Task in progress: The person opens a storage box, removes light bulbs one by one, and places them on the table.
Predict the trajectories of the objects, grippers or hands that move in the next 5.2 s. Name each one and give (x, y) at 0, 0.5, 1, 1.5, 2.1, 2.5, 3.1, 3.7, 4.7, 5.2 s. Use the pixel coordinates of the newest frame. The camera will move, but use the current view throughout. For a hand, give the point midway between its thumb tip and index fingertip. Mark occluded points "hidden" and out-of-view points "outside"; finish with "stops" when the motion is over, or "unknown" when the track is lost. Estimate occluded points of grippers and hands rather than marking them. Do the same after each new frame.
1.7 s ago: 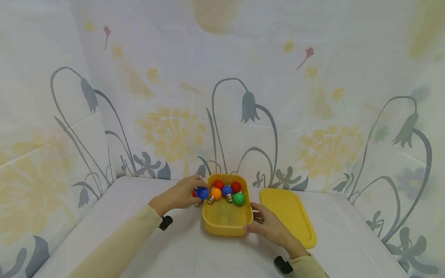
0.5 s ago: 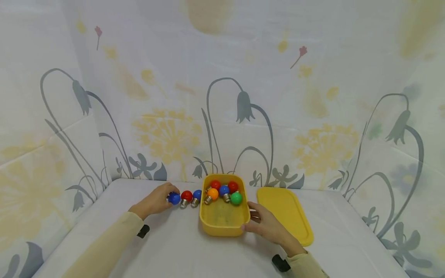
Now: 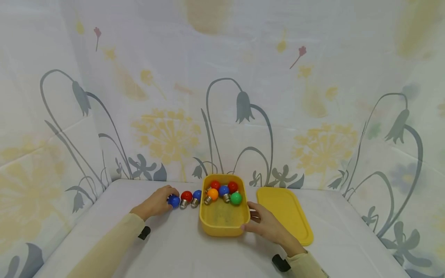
orange light bulb: (212, 195) (212, 195) (212, 195) (212, 195) (212, 195) (214, 194) (217, 195) (221, 203) (222, 199) (208, 191)
left hand: (177, 201) (178, 200) (178, 199) (195, 194) (218, 194) (224, 196) (224, 199) (226, 207) (227, 202) (214, 193)

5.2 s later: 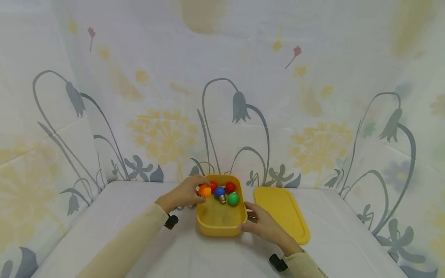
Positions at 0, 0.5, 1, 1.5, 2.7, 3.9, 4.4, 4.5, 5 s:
orange light bulb: (204, 192) (183, 190) (165, 190) (161, 195) (160, 199) stops
left hand: (211, 193) (189, 192) (172, 190) (167, 195) (166, 196) (164, 192) (174, 185) (181, 183) (209, 187)

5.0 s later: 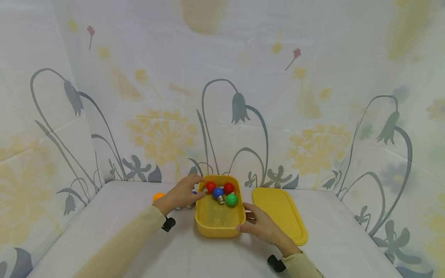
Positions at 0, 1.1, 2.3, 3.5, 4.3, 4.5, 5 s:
green light bulb: (232, 200) (232, 200) (233, 200) (232, 203) (228, 196) (223, 196) (202, 200)
left hand: (208, 188) (230, 192) (238, 202) (237, 205) (231, 197) (227, 197) (207, 202)

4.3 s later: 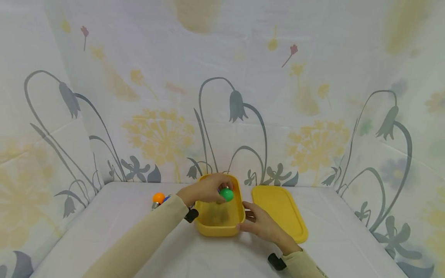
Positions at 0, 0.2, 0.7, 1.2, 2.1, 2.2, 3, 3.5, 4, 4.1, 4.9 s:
green light bulb: (227, 195) (222, 195) (201, 199) (184, 205) (186, 218) (186, 218) (187, 218) stops
left hand: (231, 196) (226, 196) (206, 201) (189, 206) (190, 218) (191, 218) (190, 215) (193, 205) (207, 196) (210, 194) (225, 192)

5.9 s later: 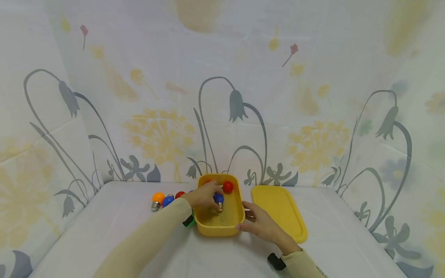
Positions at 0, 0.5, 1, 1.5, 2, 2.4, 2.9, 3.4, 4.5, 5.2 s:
blue light bulb: (218, 200) (219, 206) (220, 205) (213, 195) (194, 195) (181, 199) (176, 208) (178, 213) stops
left hand: (225, 202) (225, 206) (225, 205) (218, 195) (199, 195) (185, 198) (181, 208) (182, 212) (184, 204) (204, 190)

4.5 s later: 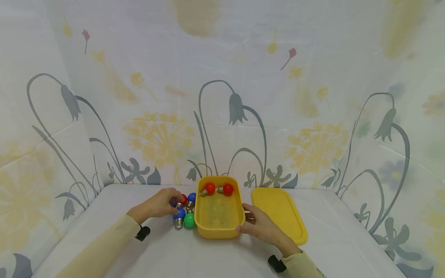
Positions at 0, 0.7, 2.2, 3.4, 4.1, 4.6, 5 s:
red light bulb: (209, 188) (209, 188) (211, 189) (212, 196) (215, 202) (216, 202) (214, 196)
left hand: (184, 206) (204, 192) (218, 191) (217, 201) (219, 205) (221, 204) (220, 197)

